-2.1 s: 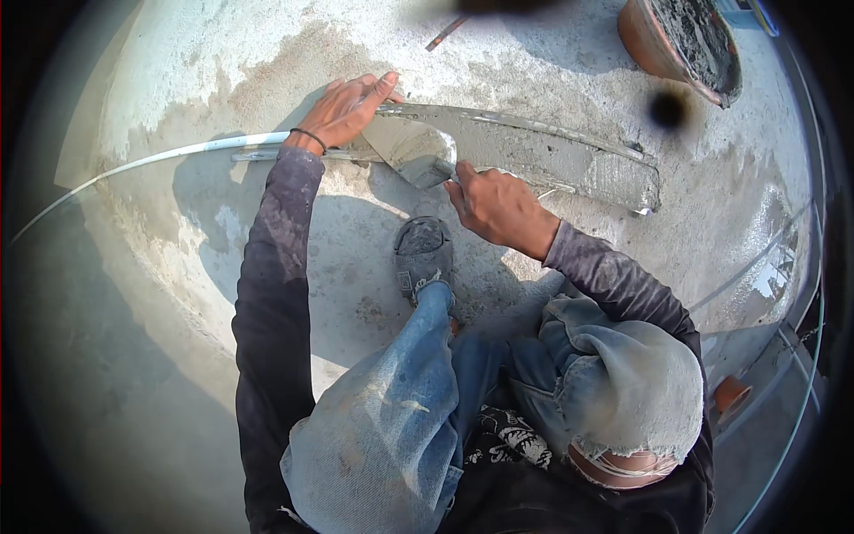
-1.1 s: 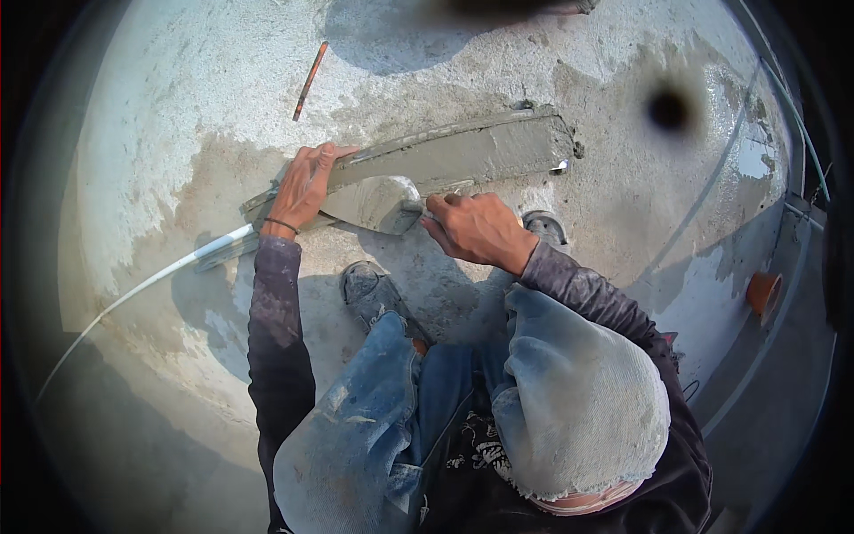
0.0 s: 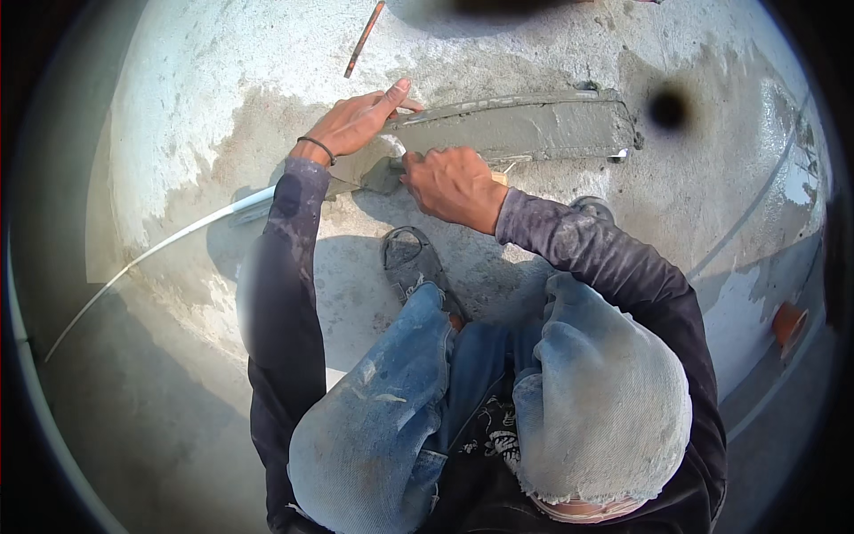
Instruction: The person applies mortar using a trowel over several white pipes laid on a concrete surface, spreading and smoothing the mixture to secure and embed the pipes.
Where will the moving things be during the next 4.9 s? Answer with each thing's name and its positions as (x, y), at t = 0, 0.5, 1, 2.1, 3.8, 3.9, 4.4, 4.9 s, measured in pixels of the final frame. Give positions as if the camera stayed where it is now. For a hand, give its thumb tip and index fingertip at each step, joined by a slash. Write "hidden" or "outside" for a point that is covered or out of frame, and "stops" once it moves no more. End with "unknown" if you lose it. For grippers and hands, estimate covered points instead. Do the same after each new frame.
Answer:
steel trowel with wooden handle: (380, 168) (625, 136) (651, 186) (621, 210) outside outside outside outside
dark mortar-coated guide strip: (460, 109) (458, 109) (452, 109) (437, 109) (454, 111) (449, 112) stops
left hand: (406, 83)/(412, 107) (403, 87)/(409, 110) (441, 175)/(434, 102) (439, 174)/(429, 102) (403, 116)/(404, 106) (381, 122)/(384, 114) (365, 133)/(368, 123) (357, 136)/(358, 126)
right hand: (420, 176)/(428, 166) (662, 153)/(667, 150) (669, 199)/(658, 216) (643, 217)/(635, 240) outside outside (551, 102)/(544, 90) unknown

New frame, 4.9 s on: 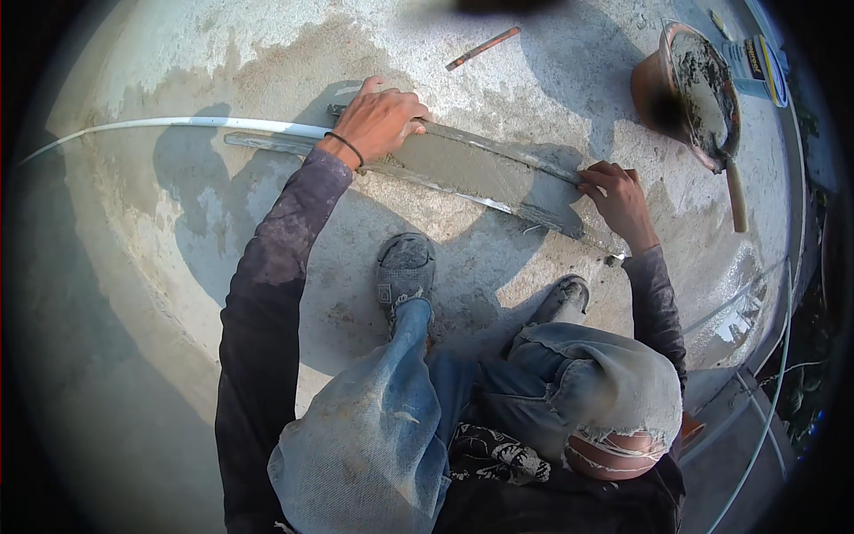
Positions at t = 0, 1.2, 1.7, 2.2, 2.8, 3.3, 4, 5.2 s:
dark mortar-coated guide strip: (487, 144) (325, 107) (282, 98) (273, 99) stops
long silvery metal guide strip: (427, 183) (427, 183) (421, 167) (419, 170) (414, 167) (418, 180) (417, 193) (376, 174)
left hand: (421, 126)/(425, 116) (264, 150)/(286, 176) (261, 142)/(282, 168) (265, 139)/(282, 166) (286, 133)/(291, 155) (272, 135)/(285, 155) (219, 132)/(231, 152) (224, 124)/(228, 140)

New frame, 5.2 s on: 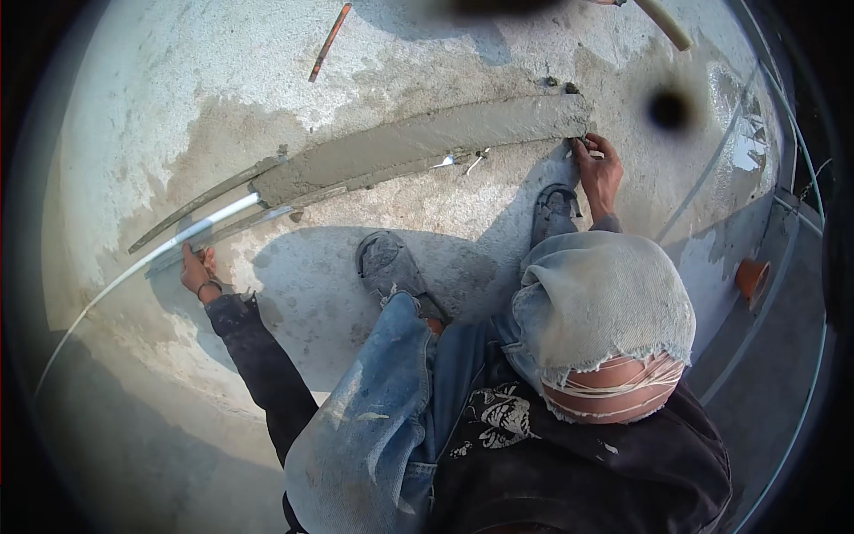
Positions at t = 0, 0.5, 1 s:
long silvery metal guide strip: (334, 194) (287, 205) (274, 208)
left hand: (184, 237)/(196, 246) (184, 238)/(187, 251) (163, 249)/(169, 261)
right hand: (580, 139)/(589, 132) (592, 133)/(595, 133) (607, 142)/(609, 140)

